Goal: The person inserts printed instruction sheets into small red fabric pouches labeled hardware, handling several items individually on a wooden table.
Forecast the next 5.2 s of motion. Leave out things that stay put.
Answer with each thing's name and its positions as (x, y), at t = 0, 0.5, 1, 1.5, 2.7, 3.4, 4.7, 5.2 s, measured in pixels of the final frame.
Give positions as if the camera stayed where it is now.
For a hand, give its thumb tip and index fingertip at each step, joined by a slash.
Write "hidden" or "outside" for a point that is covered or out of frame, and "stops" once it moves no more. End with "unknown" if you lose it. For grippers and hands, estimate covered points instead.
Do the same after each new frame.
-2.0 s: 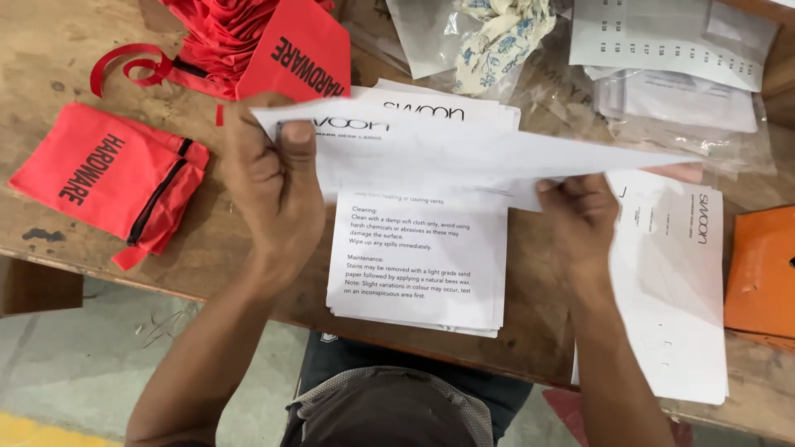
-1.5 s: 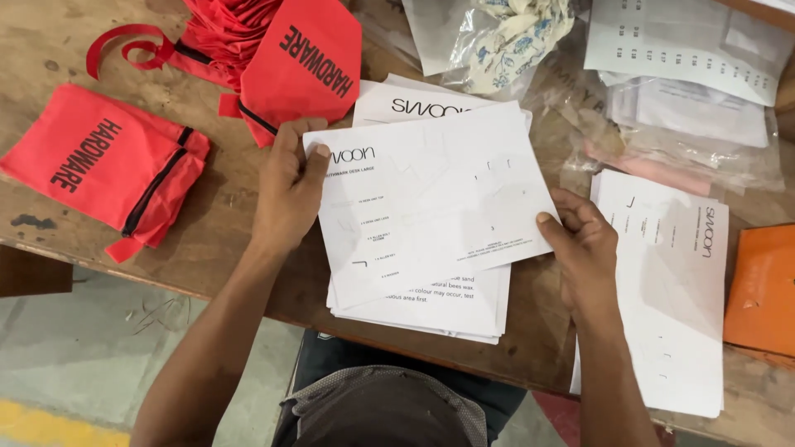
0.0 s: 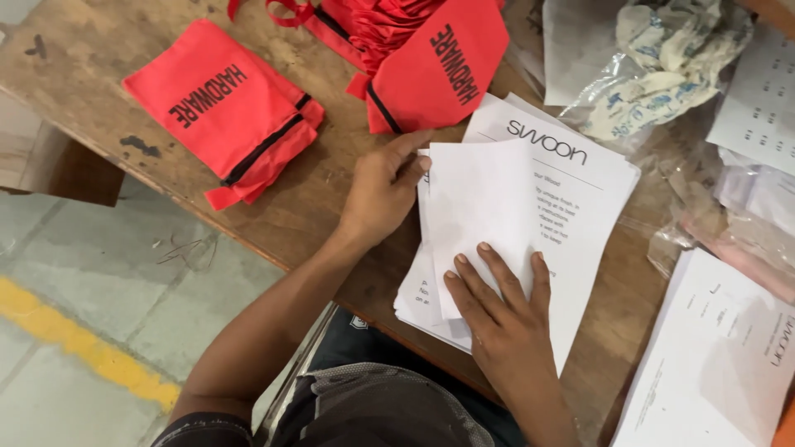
white instruction sheets folded together: (484, 223) (478, 230) (477, 226) (475, 240) (467, 238) (464, 233) (532, 189) (515, 194)
left hand: (427, 159)/(430, 135) (429, 162)/(435, 138) (425, 157)/(431, 142) (421, 159)/(429, 141) (425, 160)/(437, 133) (529, 198)/(505, 138) (475, 266)/(501, 248) (466, 261)/(473, 249)
right hand: (474, 304)/(451, 275) (475, 309)/(441, 283) (470, 312)/(440, 281) (464, 218)/(490, 168) (495, 211)/(514, 175) (489, 305)/(515, 271) (552, 232)/(551, 218) (541, 264)/(507, 212)

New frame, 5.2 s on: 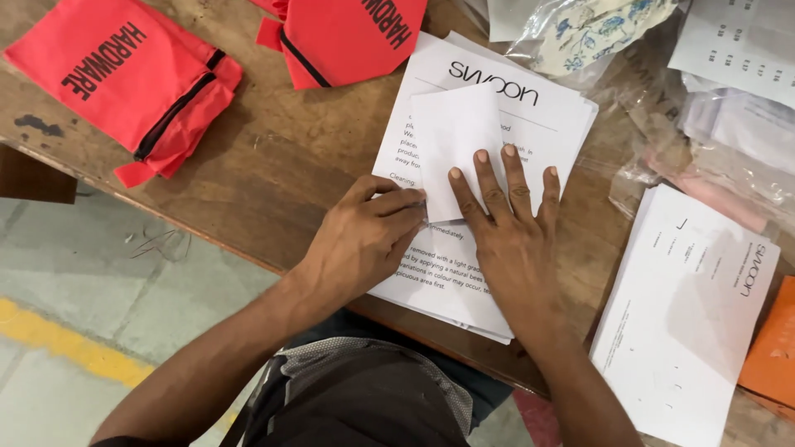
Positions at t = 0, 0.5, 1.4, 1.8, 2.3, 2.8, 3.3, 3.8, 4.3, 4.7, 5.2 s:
white instruction sheets folded together: (460, 151) (459, 155) (459, 149) (461, 144) (471, 147) (469, 144) (477, 151) (471, 162) (464, 171) (491, 200) (373, 353)
red HARDWARE pouch: (352, 27) (352, 27) (352, 27) (352, 27) (352, 27) (352, 27) (352, 27) (352, 27) (352, 27) (352, 27) (349, 54)
left hand: (413, 229)/(419, 215) (406, 235)/(435, 212) (407, 230)/(435, 212) (418, 232)/(438, 213) (455, 213)/(458, 198) (458, 211)/(518, 176) (453, 168)/(513, 128) (443, 117)/(487, 76) (455, 136)/(506, 102) (424, 167)/(450, 152) (312, 296)/(327, 283)
right hand: (497, 223)/(454, 172) (498, 224)/(457, 180) (481, 224)/(453, 179) (484, 221)/(458, 176) (532, 267)/(514, 221) (530, 256)/(528, 219) (525, 248)/(524, 203) (522, 246)/(521, 203) (499, 178)/(518, 167) (589, 126)/(585, 126) (353, 34)/(309, 18)

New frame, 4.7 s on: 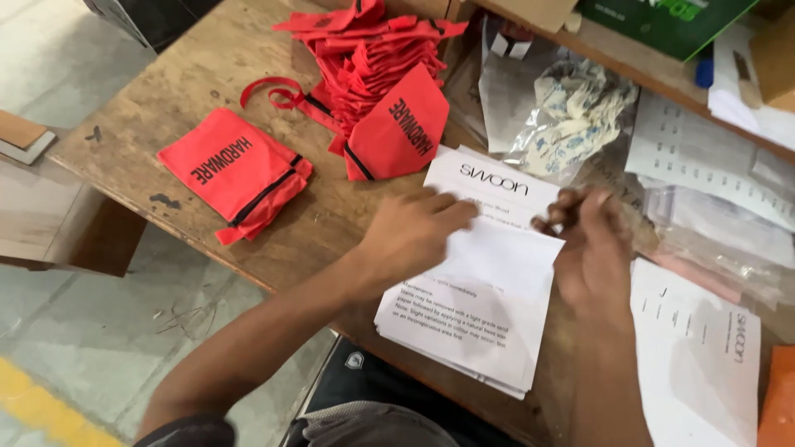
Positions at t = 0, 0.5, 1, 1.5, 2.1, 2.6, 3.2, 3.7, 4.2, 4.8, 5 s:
white instruction sheets folded together: (497, 252) (409, 360) (500, 273) (541, 333) (522, 297) (585, 251) (554, 282) (528, 308) (554, 291) (537, 260) (485, 273)
red HARDWARE pouch: (397, 127) (397, 161) (498, 221) (529, 261) (523, 258) (560, 240) (561, 240) (600, 246) (603, 258) (517, 238) (497, 254)
left hand: (448, 228)/(467, 217) (362, 316)/(379, 298) (456, 241)/(462, 231) (504, 289)/(512, 279) (482, 258)/(489, 248) (508, 298)/(533, 278) (534, 308)/(551, 296) (549, 321)/(566, 307) (528, 287)/(541, 275) (496, 252)/(497, 227) (464, 230)/(456, 214)
right hand: (562, 208)/(559, 207) (401, 149)/(374, 139) (521, 244)/(524, 222) (532, 305)/(524, 278) (596, 286)/(583, 274) (536, 306)/(558, 265) (555, 301)/(567, 291) (566, 313)/(575, 296) (663, 279)/(683, 264) (589, 253)/(608, 241) (555, 292)/(592, 265)

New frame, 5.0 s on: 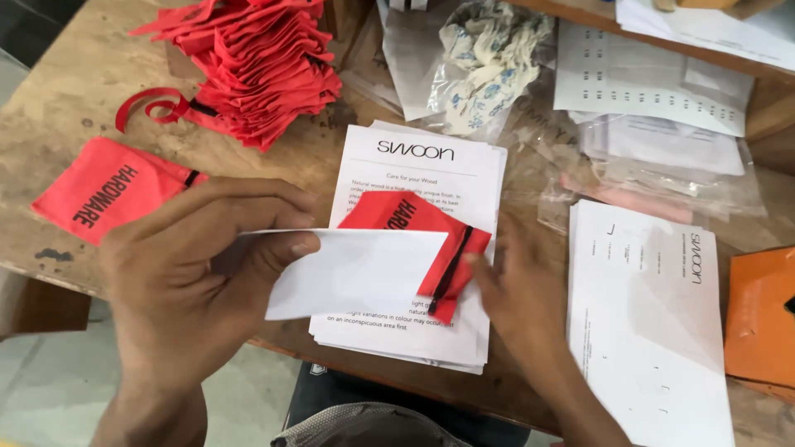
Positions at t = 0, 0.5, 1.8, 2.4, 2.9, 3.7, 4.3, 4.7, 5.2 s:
white instruction sheets folded together: (348, 271) (538, 265) (488, 291) (483, 291) (475, 300) (485, 290) (490, 282) (490, 299) (495, 293)
red HARDWARE pouch: (416, 230) (391, 237) (386, 238) (386, 236) (405, 216) (455, 201) (456, 221) (453, 217) (453, 202)
left hand: (312, 231)/(295, 217) (450, 273)/(437, 219) (434, 248)/(419, 254) (436, 254)/(425, 248) (456, 235)/(445, 231) (471, 262)/(485, 241) (469, 265)/(464, 229) (475, 278)/(493, 251) (487, 275)/(504, 252)
right hand: (478, 253)/(506, 216) (565, 284)/(575, 266) (514, 306)/(518, 289) (504, 311)/(499, 298) (496, 308)/(499, 273) (499, 289)/(497, 278) (514, 285)/(523, 274) (502, 296)/(520, 277) (492, 331)/(489, 311)

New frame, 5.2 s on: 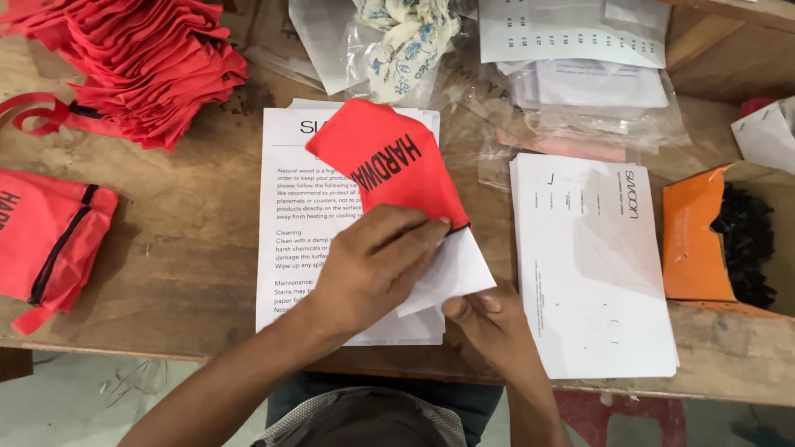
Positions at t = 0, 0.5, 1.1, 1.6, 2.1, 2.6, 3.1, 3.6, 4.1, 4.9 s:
white instruction sheets folded together: (450, 261) (462, 253) (458, 246) (455, 238) hidden hidden hidden hidden hidden hidden
red HARDWARE pouch: (391, 174) (416, 183) (411, 176) (398, 172) (398, 180) (418, 168) (443, 156) (63, 209) (63, 228) (63, 228)
Swoon wood care text sheet: (348, 223) (348, 223) (348, 223) (348, 223) (348, 223) (348, 223) (348, 223) (348, 223) (348, 223) (366, 235)
left hand: (432, 247)/(444, 222) (436, 260)/(450, 235) (419, 257)/(442, 227) (405, 258)/(435, 222) (419, 264)/(447, 230) (419, 265)/(445, 236) (372, 243)/(309, 184) outside (122, 113)/(105, 83) (294, 262)/(251, 225)
right hand: (450, 300)/(446, 279) (464, 279)/(466, 264) (457, 279)/(458, 261) (446, 273)/(452, 246) (451, 256)/(455, 240) (455, 255)/(462, 248) (460, 230)/(465, 229) (402, 249)/(397, 239) (403, 283)/(398, 270) (415, 337)/(428, 296)

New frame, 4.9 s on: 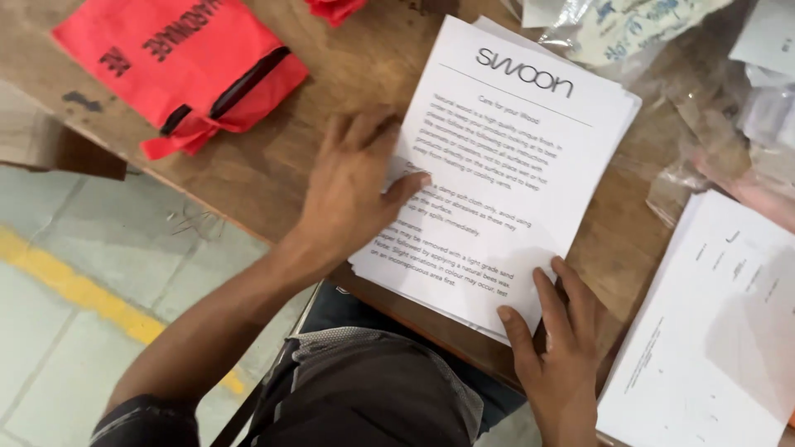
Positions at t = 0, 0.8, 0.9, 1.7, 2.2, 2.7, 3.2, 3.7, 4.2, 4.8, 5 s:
Swoon wood care text sheet: (494, 180) (507, 153) (506, 169) (491, 140) (491, 136) (494, 142) (534, 179) (533, 179) (542, 150) (483, 140) (409, 178)
Swoon assembly diagram sheet: (714, 335) (714, 335) (714, 335) (714, 335) (714, 335) (766, 325) (749, 316) (745, 320) (756, 319) (619, 179) (519, 169)
left hand: (418, 178)/(391, 119) (419, 156)/(430, 133) (430, 159)/(434, 129) (495, 251)/(510, 226) (498, 249)/(509, 225) (506, 253)/(548, 246) (585, 312)/(599, 282) (584, 303)/(599, 274) (509, 276)/(570, 268) (454, 291)/(477, 282) (461, 292)/(489, 312)
right hand: (504, 309)/(537, 275) (527, 318)/(525, 278) (552, 312)/(542, 273) (614, 427)/(676, 400) (622, 408)/(668, 395) (712, 446)/(723, 435) (623, 404)/(647, 386) (635, 405)/(645, 389) (711, 410)/(726, 392) (555, 286)/(564, 236) (490, 265)/(493, 217)

